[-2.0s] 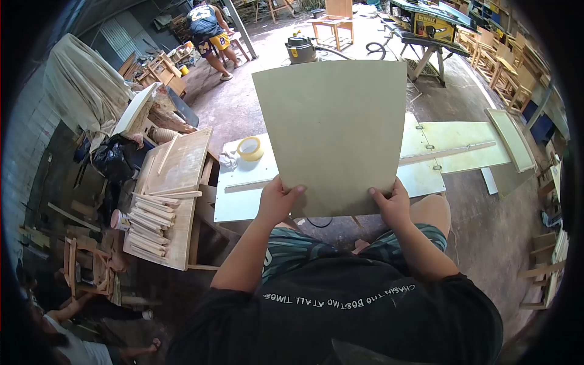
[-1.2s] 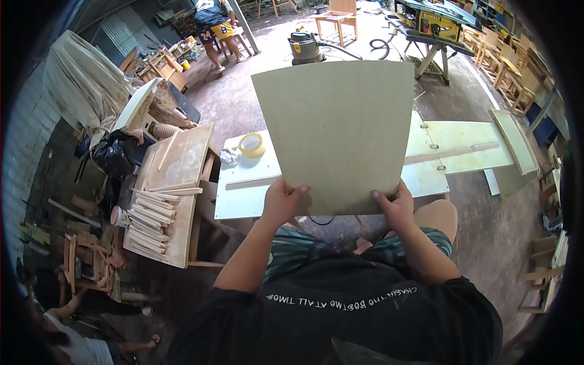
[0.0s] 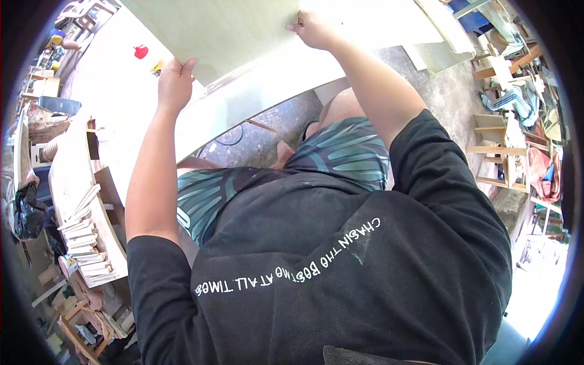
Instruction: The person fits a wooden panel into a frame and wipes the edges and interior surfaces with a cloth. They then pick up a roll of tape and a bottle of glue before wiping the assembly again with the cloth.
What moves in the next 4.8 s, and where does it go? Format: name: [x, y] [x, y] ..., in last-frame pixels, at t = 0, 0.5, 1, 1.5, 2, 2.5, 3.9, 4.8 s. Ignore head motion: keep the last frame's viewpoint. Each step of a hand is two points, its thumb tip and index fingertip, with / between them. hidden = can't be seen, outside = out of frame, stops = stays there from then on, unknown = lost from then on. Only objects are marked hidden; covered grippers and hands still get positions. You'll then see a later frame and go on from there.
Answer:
pale plywood panel: [224, 27] [223, 42] [225, 44] [227, 45] [221, 32] [216, 39] [220, 45] [219, 43]
left hand: [193, 59]/[193, 56] [191, 65]/[191, 61] [195, 62]/[195, 61] [194, 63]/[192, 61] [203, 80]/[198, 88] stops
right hand: [288, 25]/[295, 23] [286, 26]/[291, 23] [287, 27]/[294, 26] [285, 28]/[289, 26] [285, 39]/[292, 36] [287, 43]/[291, 44] stops

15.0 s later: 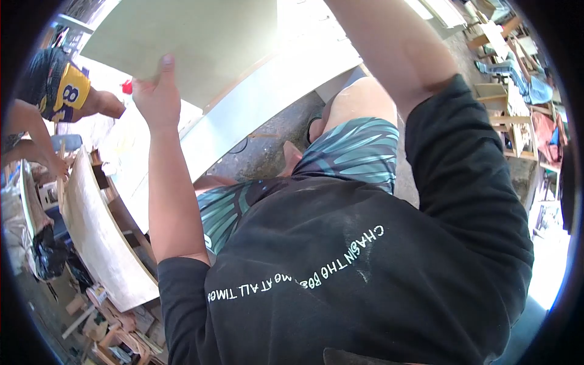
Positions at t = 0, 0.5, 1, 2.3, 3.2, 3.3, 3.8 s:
pale plywood panel: hidden [187, 33] [200, 28] [198, 29] [198, 35] stops

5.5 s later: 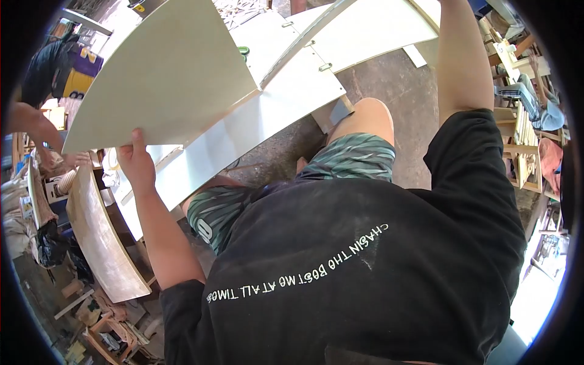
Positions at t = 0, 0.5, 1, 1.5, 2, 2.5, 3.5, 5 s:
pale plywood panel: hidden hidden [173, 76] [167, 78] [163, 85] [164, 85] [138, 128] [161, 93]
long jointed wooden frame strip: hidden hidden outside outside outside outside [159, 12] outside

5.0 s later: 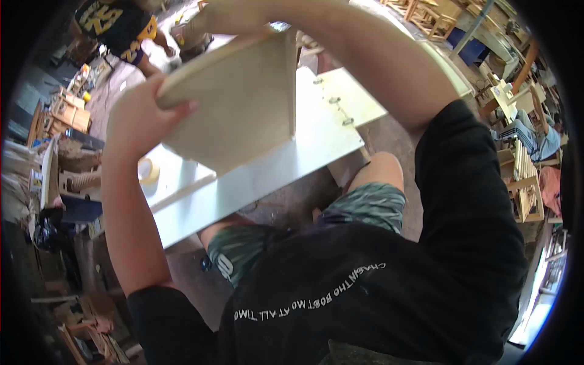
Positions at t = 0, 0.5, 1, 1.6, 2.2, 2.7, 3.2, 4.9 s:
pale plywood panel: [237, 105] [224, 119] [212, 135] [188, 143] [203, 144] [202, 131] [201, 119] hidden
long jointed wooden frame strip: [269, 35] [262, 70] [256, 113] [214, 123] [237, 116] [253, 104] [268, 94] hidden
short wooden frame strip: [182, 193] [182, 193] [182, 193] [181, 196] [149, 185] [155, 169] [164, 149] hidden

